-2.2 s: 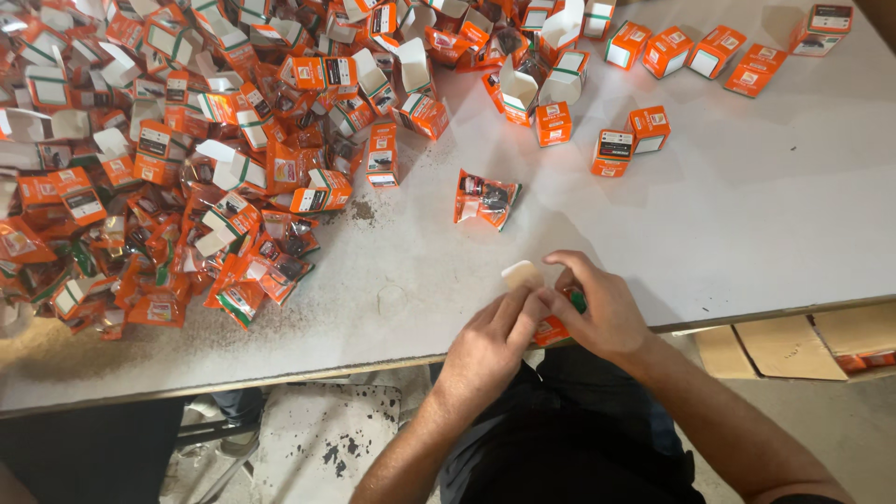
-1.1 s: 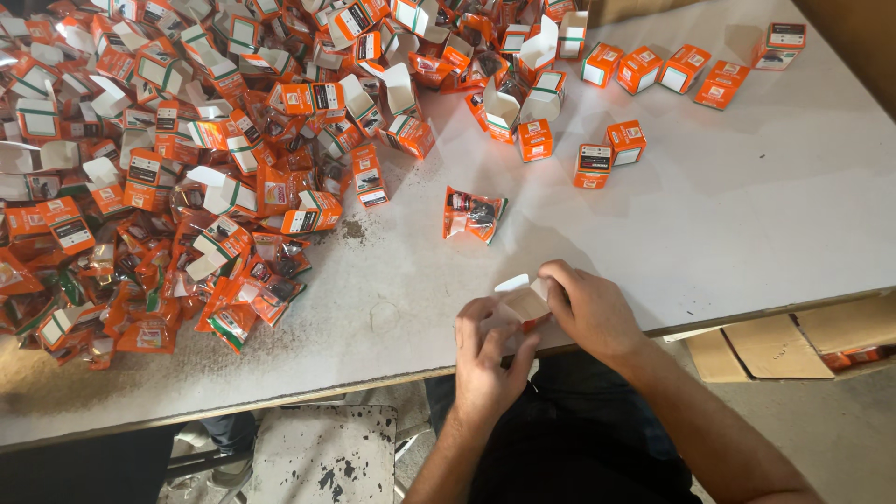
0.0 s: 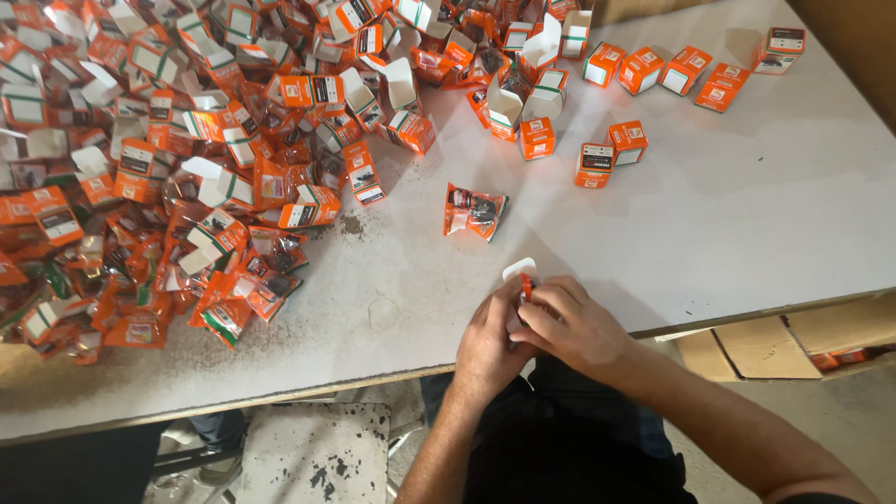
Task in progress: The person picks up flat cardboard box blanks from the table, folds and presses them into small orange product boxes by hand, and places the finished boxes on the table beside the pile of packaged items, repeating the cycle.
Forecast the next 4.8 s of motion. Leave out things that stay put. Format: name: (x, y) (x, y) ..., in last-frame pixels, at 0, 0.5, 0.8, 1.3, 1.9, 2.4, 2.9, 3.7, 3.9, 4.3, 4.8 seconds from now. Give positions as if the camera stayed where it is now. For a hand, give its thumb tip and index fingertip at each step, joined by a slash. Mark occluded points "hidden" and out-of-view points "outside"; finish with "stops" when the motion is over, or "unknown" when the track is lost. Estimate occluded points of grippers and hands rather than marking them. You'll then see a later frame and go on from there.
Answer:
small orange product box: (519, 305) (528, 305) (527, 308) (526, 309) (532, 307) (532, 313) (532, 310) (535, 315) (551, 226) (558, 145) (558, 145)
small orange product box: (363, 172) (363, 172) (363, 172) (363, 172) (363, 172) (363, 172) (363, 172) (363, 172) (363, 172) (395, 176) (512, 311)
orange plastic parts packet: (526, 287) (531, 315) (526, 316) (525, 308) hidden hidden hidden hidden hidden hidden hidden
orange plastic parts packet: (475, 211) (475, 211) (475, 211) (475, 211) (475, 211) (475, 211) (475, 211) (475, 211) (475, 211) (475, 249) (545, 291)
left hand: (543, 340)/(518, 279) (541, 328)/(531, 285) (537, 332)/(531, 291) (534, 328)/(502, 287) (534, 331)/(533, 306) (528, 330)/(504, 315) (536, 330)/(522, 312) (523, 343)/(526, 327) (487, 293)/(477, 271) (408, 201)/(391, 152) (504, 334)/(509, 310)
right hand: (519, 339)/(522, 308) (542, 318)/(535, 308) (546, 330)/(530, 310) (535, 323)/(528, 294) (549, 333)/(540, 299) (552, 322)/(531, 303) (544, 326)/(537, 312) (546, 349)/(549, 325) (550, 274)/(543, 251) (467, 266)/(476, 245) (532, 300)/(521, 274)

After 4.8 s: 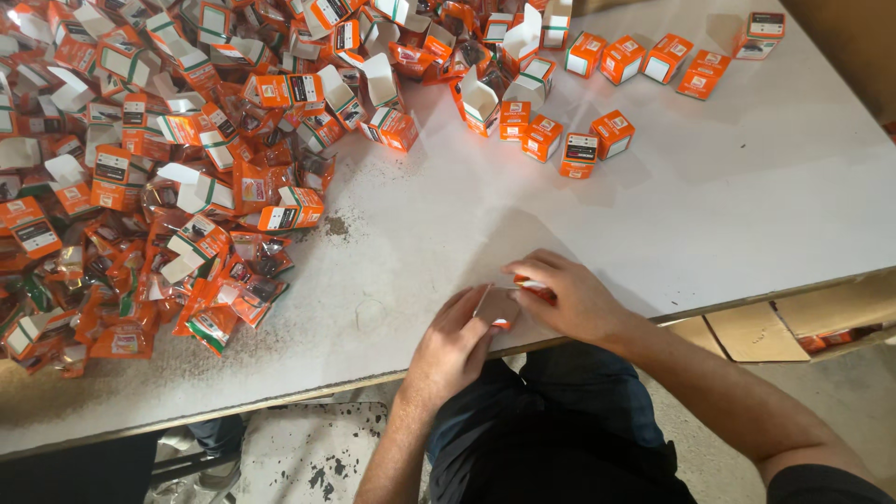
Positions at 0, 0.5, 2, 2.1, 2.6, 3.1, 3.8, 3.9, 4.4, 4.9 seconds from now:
small orange product box: (542, 137) (542, 137) (542, 137) (542, 137) (542, 137) (542, 137) (542, 137) (542, 137) (534, 139) (607, 78)
small orange product box: (497, 308) (491, 300) (489, 293) (489, 301) (493, 295) (490, 291) (496, 308) (500, 308) (572, 155) (607, 127)
small orange product box: (477, 105) (477, 105) (477, 105) (477, 105) (477, 105) (477, 105) (477, 105) (477, 105) (477, 105) (413, 158)
orange plastic parts packet: (532, 286) hidden (501, 306) (499, 306) hidden hidden hidden hidden hidden hidden
closed orange box with black label: (578, 155) (578, 155) (578, 155) (578, 155) (578, 155) (578, 155) (578, 155) (578, 155) (586, 126) (638, 94)
closed orange product box: (612, 134) (612, 134) (612, 134) (612, 134) (612, 134) (612, 134) (612, 134) (612, 134) (625, 126) (676, 104)
left hand: (492, 331)/(495, 307) (496, 349)/(478, 315) (506, 326)/(484, 297) (503, 323)/(472, 291) (498, 324)/(482, 300) (496, 324)/(491, 307) (502, 327)/(478, 309) (502, 327)/(486, 310) (464, 185)/(454, 139) (432, 176)/(411, 158)
right hand: (518, 295)/(507, 270) (513, 291)/(501, 275) (509, 305)/(502, 299) (501, 304)/(496, 292) (501, 323)/(491, 285) (507, 314)/(498, 296) (504, 321)/(497, 300) (504, 326)/(497, 308) (524, 191)/(521, 158) (429, 111)/(436, 71)

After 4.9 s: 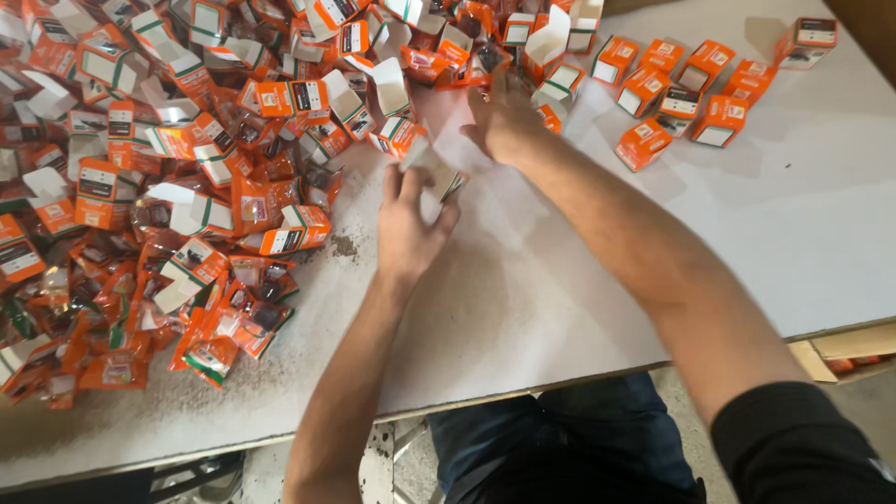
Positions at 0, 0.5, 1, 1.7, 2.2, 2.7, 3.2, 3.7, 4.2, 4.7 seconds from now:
small orange product box: (435, 186) (435, 335) (515, 348) (532, 350) (526, 342) (521, 344) (530, 341) (531, 329) (526, 335) (532, 346)
orange plastic parts packet: (486, 92) (452, 200) hidden hidden (595, 321) (563, 333) (533, 345) (532, 325) hidden hidden
left hand: (453, 200)/(429, 180) (449, 354)/(425, 332) (511, 375)/(492, 338) (509, 369)/(504, 355) (535, 361)/(510, 324) (534, 366)/(516, 323) (538, 367)/(521, 329) (532, 368)/(531, 343) (530, 364)/(531, 350) (528, 364)/(501, 356)
right hand: (447, 126)/(455, 82) (440, 209)/(454, 177) (594, 326)/(575, 310) (550, 325)/(544, 311) (580, 349)/(576, 308) (536, 373)/(518, 347) (534, 338)/(531, 327) (536, 337)/(535, 309) (544, 350)/(531, 334) (541, 360)/(529, 345)

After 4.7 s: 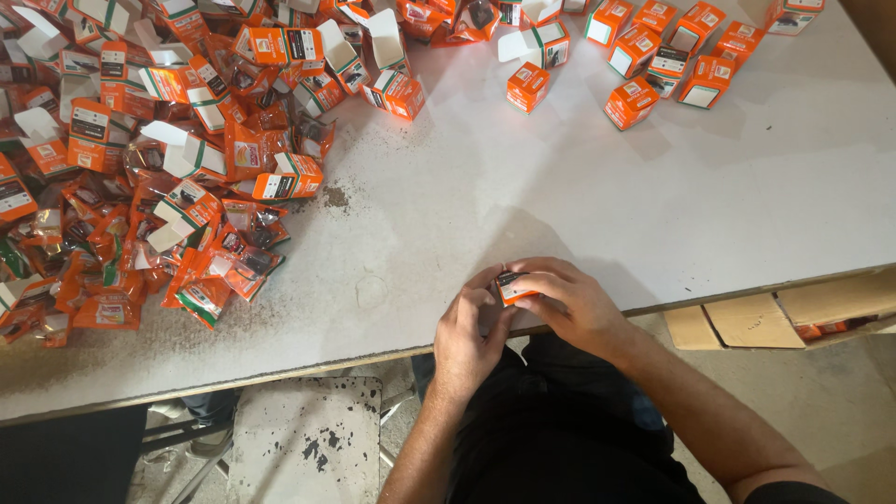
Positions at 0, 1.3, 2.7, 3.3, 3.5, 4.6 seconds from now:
small orange product box: (514, 288) (584, 39) stops
small orange product box: (543, 45) (543, 45) (496, 215) (512, 281) stops
orange plastic parts packet: hidden (485, 122) (545, 237) (544, 259) (537, 263) (503, 285)
left hand: (511, 309)/(485, 298) (471, 137)/(485, 130) (476, 213)/(497, 175) (484, 312)/(487, 292) (523, 319)/(499, 291) (518, 307)/(487, 279)
right hand: (522, 303)/(511, 288) (513, 167)/(502, 134) (515, 243)/(532, 231) (528, 266)/(528, 238) (518, 263)/(524, 236) (527, 290)/(508, 272)

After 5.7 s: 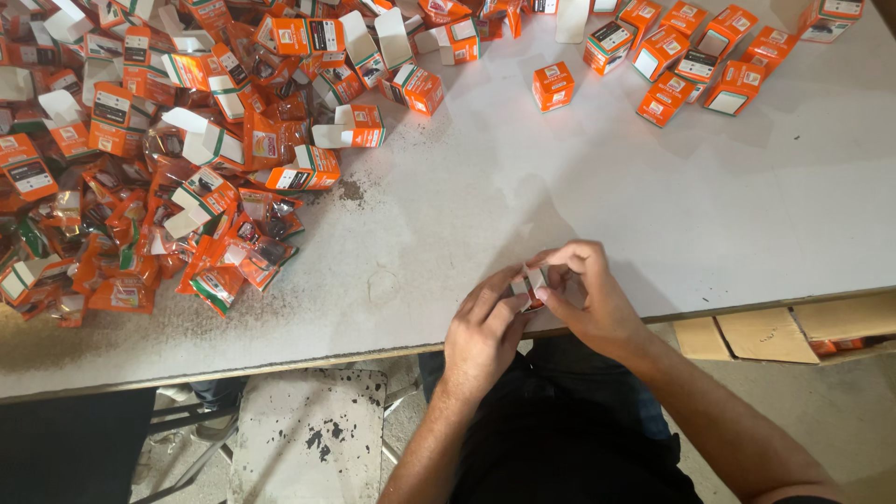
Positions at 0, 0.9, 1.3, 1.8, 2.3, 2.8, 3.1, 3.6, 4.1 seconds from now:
small orange product box: (529, 288) (538, 260) (630, 62) stops
small orange product box: (304, 172) (304, 172) (304, 172) (314, 167) (523, 281) (520, 272) (521, 273) (514, 270) (512, 271)
orange plastic parts packet: (259, 258) (259, 258) (387, 256) (534, 291) (547, 285) (562, 279) (572, 274) (533, 271) (521, 271)
left hand: (532, 314)/(520, 298) (480, 306)/(484, 285) (382, 274)/(380, 251) (307, 166)/(288, 142) (479, 324)/(495, 305) (517, 311)/(497, 292) (527, 300)/(509, 258) (519, 298)/(512, 263) (520, 299)/(504, 256)
right hand: (539, 291)/(546, 258) (571, 288)/(546, 268) (511, 291)/(501, 250) (517, 300)/(513, 254) (557, 286)/(541, 261) (536, 258)/(530, 238) (570, 290)/(578, 245) (522, 317)/(516, 281) (516, 283)/(514, 259)

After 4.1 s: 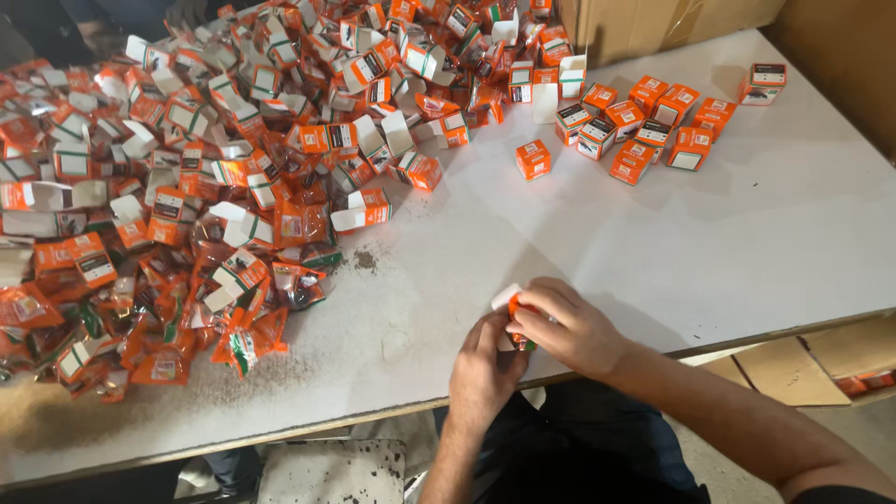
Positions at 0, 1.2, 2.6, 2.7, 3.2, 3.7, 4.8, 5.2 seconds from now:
small orange product box: (512, 322) (523, 331) (603, 171) stops
small orange product box: (365, 209) (365, 209) (365, 209) (365, 209) (366, 209) (505, 332) (517, 328) (522, 332)
orange plastic parts packet: (298, 286) (298, 286) (307, 296) (307, 296) (447, 292) (608, 299) (518, 330) (519, 339)
orange packet with green edge: hidden hidden hidden hidden (414, 275) (500, 268) stops
left hand: (524, 349)/(505, 309) (524, 354)/(517, 339) (321, 274)/(310, 270) (296, 295)/(282, 275) (367, 199)/(336, 187) (480, 346)/(493, 326) (527, 359)/(510, 312) (532, 360)/(512, 319)
right hand: (517, 332)/(512, 310) (534, 335)/(529, 311) (467, 325)/(451, 289) (439, 327)/(422, 293) (443, 308)/(439, 282) (599, 292)/(586, 275) (543, 361)/(521, 340) (536, 351)/(527, 326)

